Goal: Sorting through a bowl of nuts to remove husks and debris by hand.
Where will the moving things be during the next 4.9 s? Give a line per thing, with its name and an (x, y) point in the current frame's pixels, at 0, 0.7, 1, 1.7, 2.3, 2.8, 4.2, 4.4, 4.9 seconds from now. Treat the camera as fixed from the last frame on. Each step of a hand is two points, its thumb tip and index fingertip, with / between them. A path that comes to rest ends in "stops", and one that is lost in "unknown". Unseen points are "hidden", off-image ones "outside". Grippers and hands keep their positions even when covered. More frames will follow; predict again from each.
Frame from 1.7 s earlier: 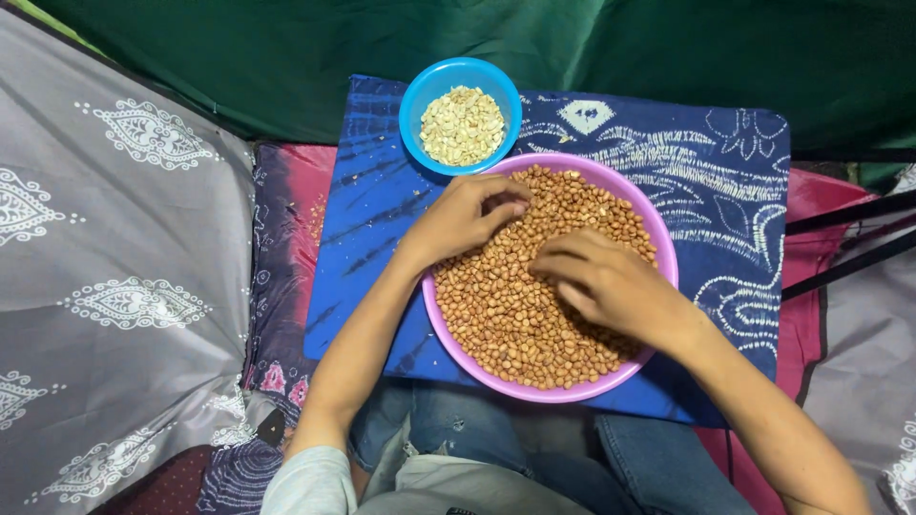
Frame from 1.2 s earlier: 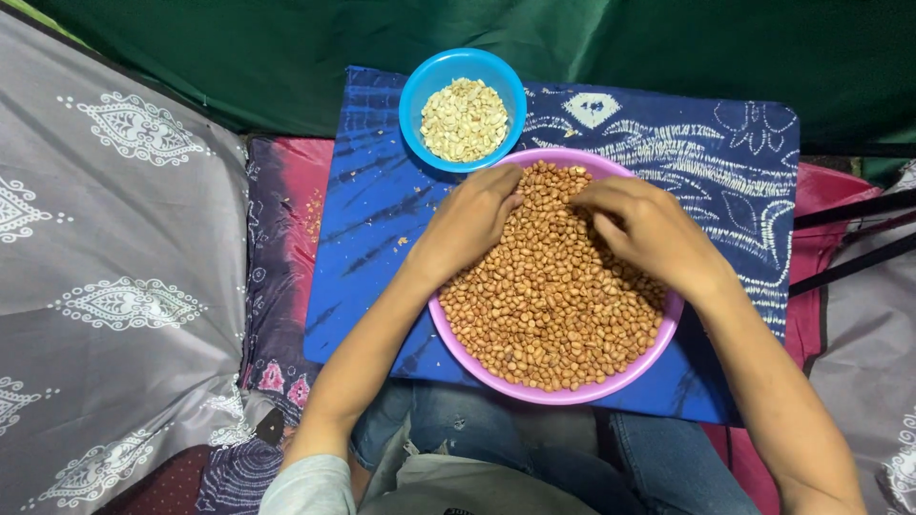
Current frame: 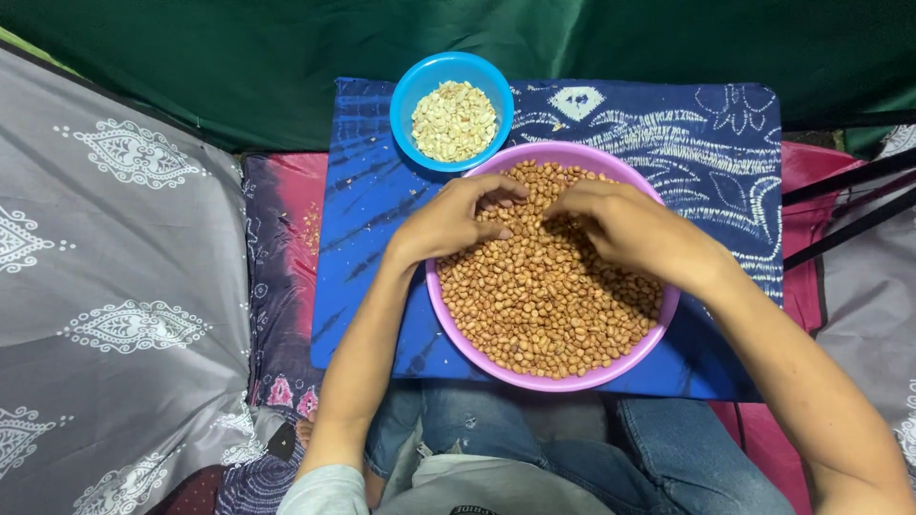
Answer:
left hand: (511, 234)/(529, 191) (511, 224)/(531, 199) (523, 204)/(534, 190) (526, 222)/(534, 206) (525, 199)/(535, 193) (526, 199)/(541, 185) (547, 221)/(551, 202) stops
right hand: (591, 228)/(550, 212) (578, 213)/(549, 190) (566, 225)/(548, 208) (565, 219)/(542, 206) (593, 204)/(569, 175) (581, 218)/(557, 188) (557, 220)/(555, 206) (561, 227)/(557, 205) (549, 232)/(550, 221)

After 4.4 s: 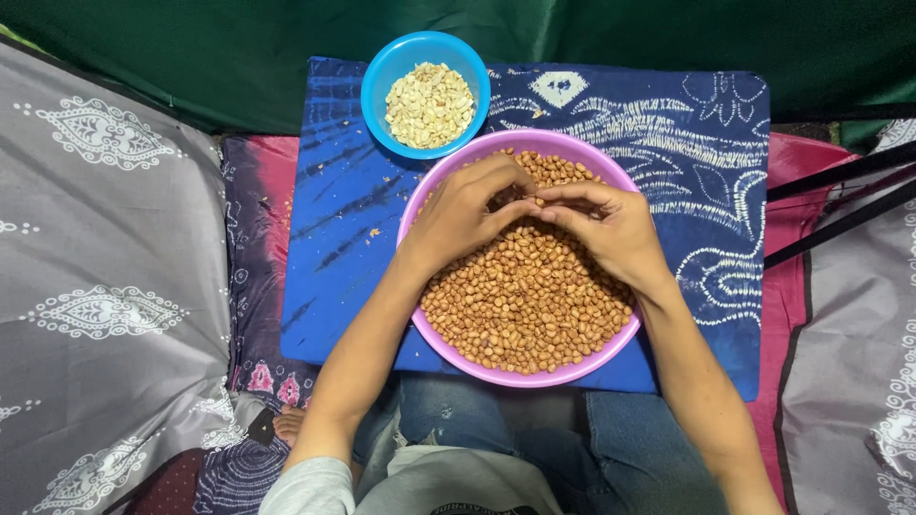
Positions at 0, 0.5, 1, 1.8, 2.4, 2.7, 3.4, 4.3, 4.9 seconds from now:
right hand: (545, 218)/(541, 195) (532, 222)/(533, 211) (544, 213)/(551, 197) (545, 204)/(545, 201) (542, 218)/(540, 195) (539, 214)/(537, 206) (545, 207)/(549, 209) (550, 206)/(548, 204) (557, 191)/(552, 196)

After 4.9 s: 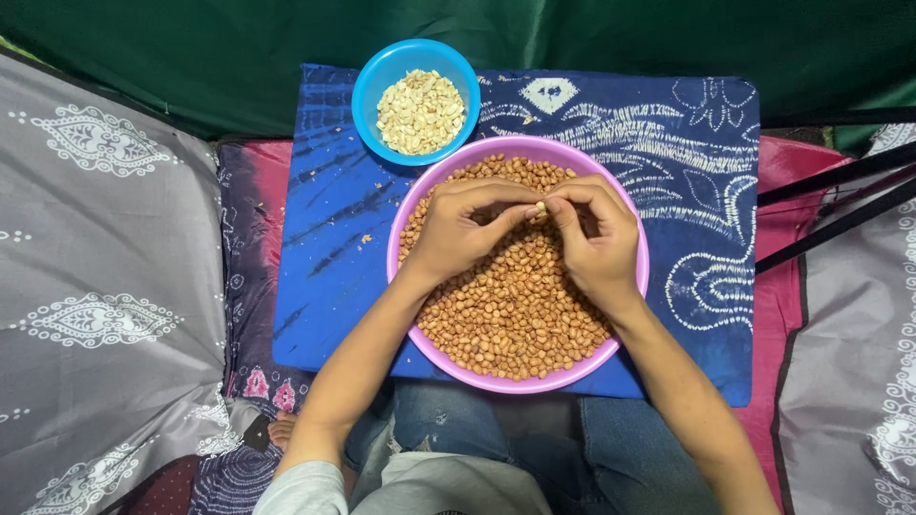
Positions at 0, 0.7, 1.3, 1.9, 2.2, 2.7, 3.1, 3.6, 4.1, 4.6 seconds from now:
left hand: (532, 212)/(538, 202) (528, 211)/(528, 190) (529, 215)/(529, 180) (527, 210)/(532, 185) (530, 209)/(527, 179) (526, 207)/(528, 192) (523, 222)/(525, 215) (526, 224)/(525, 210) (527, 214)/(529, 199) (528, 211)/(528, 192)
right hand: (551, 196)/(546, 201) (553, 208)/(556, 200) (542, 208)/(540, 208) (543, 201)/(539, 202) (536, 205)/(539, 196) (533, 210)/(538, 192) (530, 217)/(543, 178) (531, 222)/(543, 183) (532, 216)/(541, 187) (536, 210)/(540, 196)

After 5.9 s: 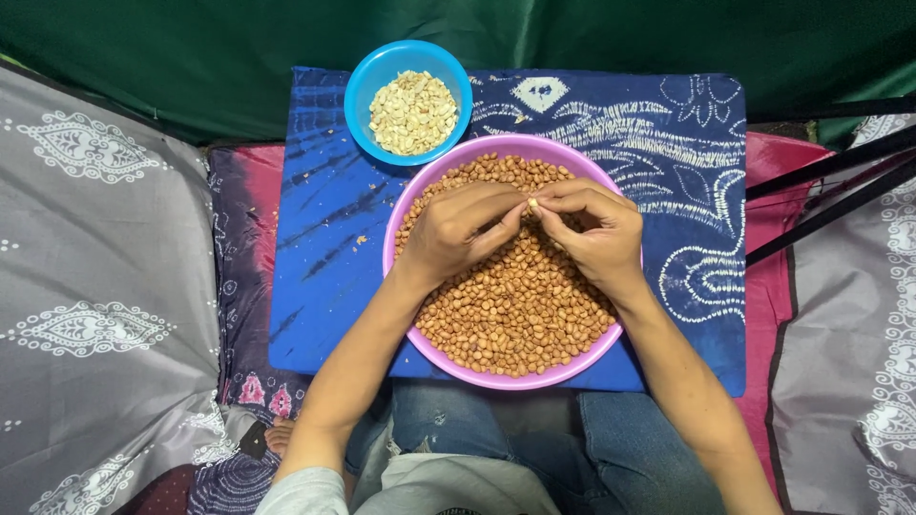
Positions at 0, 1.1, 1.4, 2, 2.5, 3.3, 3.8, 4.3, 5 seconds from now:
right hand: (535, 208)/(542, 206) (539, 209)/(544, 203) (542, 210)/(552, 200) (539, 213)/(548, 207) (542, 215)/(547, 200) (543, 214)/(550, 202) (541, 220)/(546, 201) (539, 212)/(537, 195) (538, 204)/(546, 173)

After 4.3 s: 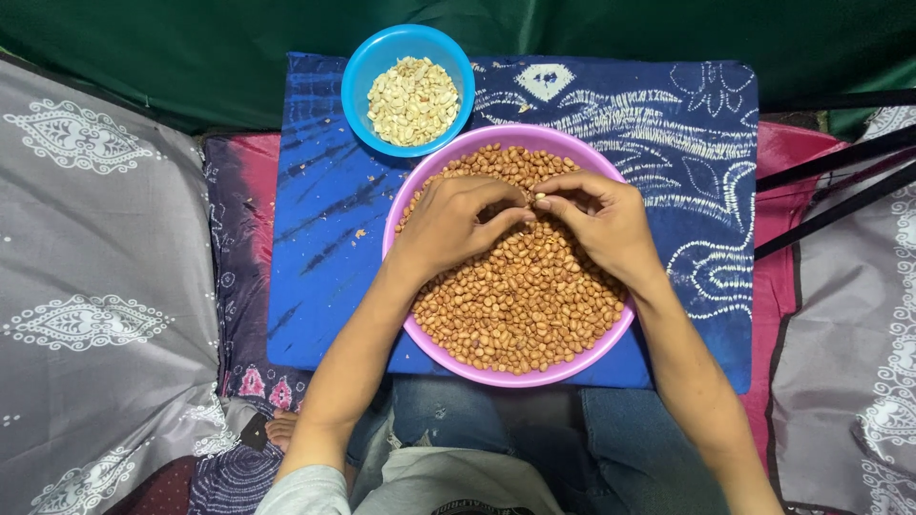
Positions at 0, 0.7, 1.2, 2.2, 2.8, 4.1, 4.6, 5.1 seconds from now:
peanut: (540, 197) (539, 191) (530, 196) (527, 205) (524, 200) (476, 210) hidden hidden
left hand: (518, 211)/(523, 204) (527, 201)/(533, 183) (533, 205)/(537, 188) (529, 214)/(532, 198) (531, 210)/(534, 199) (464, 212)/(469, 210) (414, 136)/(432, 99) (444, 209)/(451, 181)
right hand: (542, 208)/(540, 190) (541, 199)/(549, 167) (534, 201)/(542, 185) (529, 211)/(530, 197) (533, 206)/(526, 196) (482, 219)/(481, 209) (476, 126)/(455, 104) (510, 232)/(487, 221)

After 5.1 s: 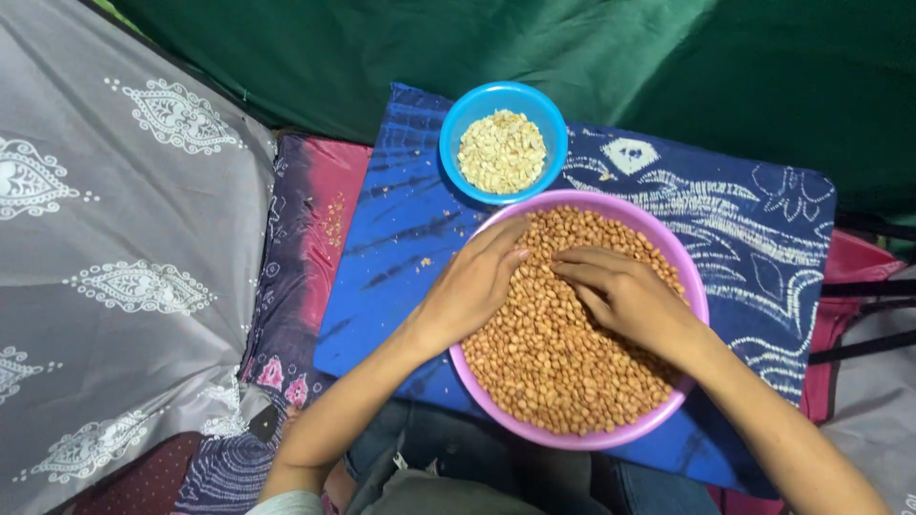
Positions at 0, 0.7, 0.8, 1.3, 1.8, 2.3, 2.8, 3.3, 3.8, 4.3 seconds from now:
left hand: (523, 252)/(532, 225) (568, 239)/(558, 188) (561, 235)/(553, 182) (575, 340)/(551, 265) (603, 303)/(581, 216) (533, 228)/(556, 207) (574, 234)/(592, 201) (581, 290)/(592, 249) (563, 278)/(587, 250) (570, 272)/(584, 252)
right hand: (578, 284)/(556, 269) (571, 344)/(550, 325) (572, 340)/(550, 329) (609, 282)/(589, 273) (616, 271)/(604, 228) (599, 289)/(582, 253) (610, 289)/(586, 256) (617, 311)/(615, 264) (603, 295)/(590, 256) (608, 287)/(586, 262)

